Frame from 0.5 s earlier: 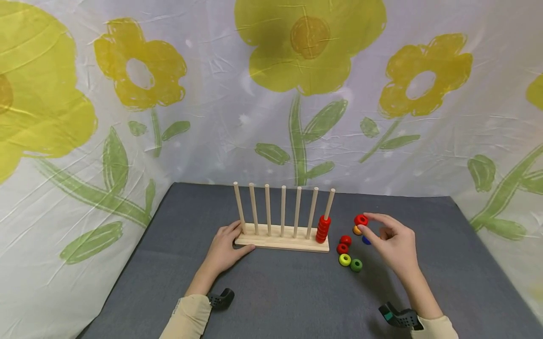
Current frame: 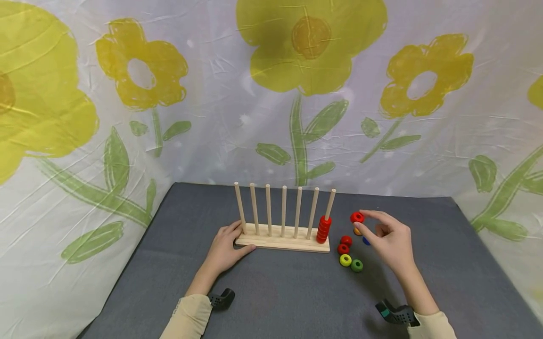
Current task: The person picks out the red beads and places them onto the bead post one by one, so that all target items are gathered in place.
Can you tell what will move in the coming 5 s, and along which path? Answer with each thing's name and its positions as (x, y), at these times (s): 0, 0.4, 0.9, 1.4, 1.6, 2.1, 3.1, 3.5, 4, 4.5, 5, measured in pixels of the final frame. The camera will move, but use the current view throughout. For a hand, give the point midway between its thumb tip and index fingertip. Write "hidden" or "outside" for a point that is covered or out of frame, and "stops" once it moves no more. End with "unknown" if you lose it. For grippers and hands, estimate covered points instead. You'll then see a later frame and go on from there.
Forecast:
red wooden bead: (357, 218) (353, 213) (350, 209) (346, 202) (346, 199) (342, 194) (334, 189) (334, 192) (333, 194) (332, 198) (327, 216)
right hand: (349, 218) (345, 214) (342, 208) (339, 203) (338, 201) (335, 195) (328, 190) (326, 193) (325, 195) (324, 198) (326, 200)

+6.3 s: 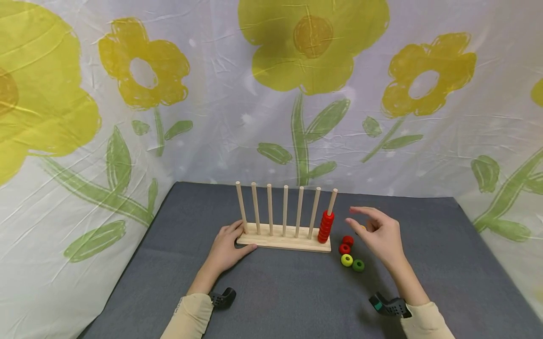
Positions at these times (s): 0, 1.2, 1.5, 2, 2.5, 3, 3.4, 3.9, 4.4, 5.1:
right hand: (340, 215) (345, 229) (343, 234) (343, 238) (343, 239) (343, 239) (342, 239) stops

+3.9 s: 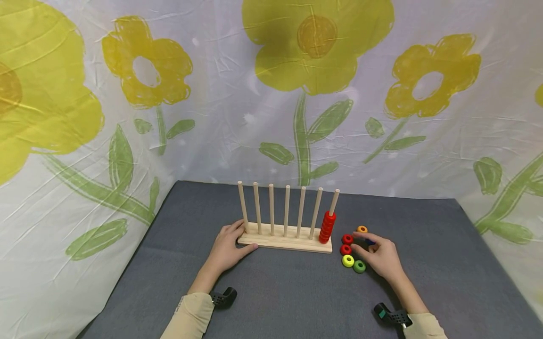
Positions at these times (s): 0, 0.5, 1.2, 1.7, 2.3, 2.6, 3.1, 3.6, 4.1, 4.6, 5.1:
red wooden bead: (347, 239) (347, 239) (348, 238) (348, 238) (350, 231) (350, 226) (347, 219) (345, 214) (344, 206) (347, 196) (346, 190)
right hand: (344, 239) (342, 238) (340, 238) (341, 237) (342, 230) (341, 226) (340, 219) (338, 213) (338, 207) (341, 198) (341, 192)

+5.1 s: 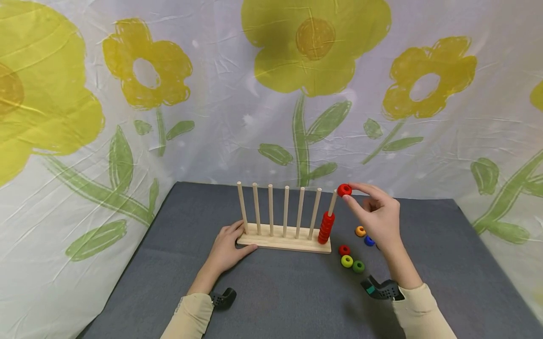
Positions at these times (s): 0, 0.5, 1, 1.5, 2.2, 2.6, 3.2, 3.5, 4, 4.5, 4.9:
red wooden bead: (344, 190) (337, 189) (335, 194) (334, 202) (331, 212) stops
right hand: (339, 192) (331, 191) (329, 195) (327, 203) (335, 216) (347, 226) (345, 240) (343, 246) (341, 249) (337, 250) (336, 250)

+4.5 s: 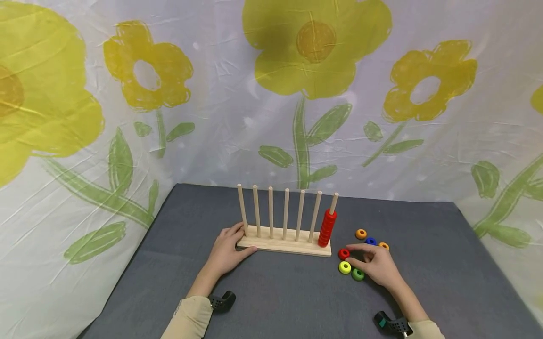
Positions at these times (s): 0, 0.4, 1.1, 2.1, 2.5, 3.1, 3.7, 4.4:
red wooden bead: (344, 253) (344, 253) (347, 244) (350, 223) (349, 214) (349, 201) (346, 192) (337, 192)
right hand: (337, 253) (337, 252) (340, 243) (343, 224) (342, 215) (343, 202) (341, 193) (332, 194)

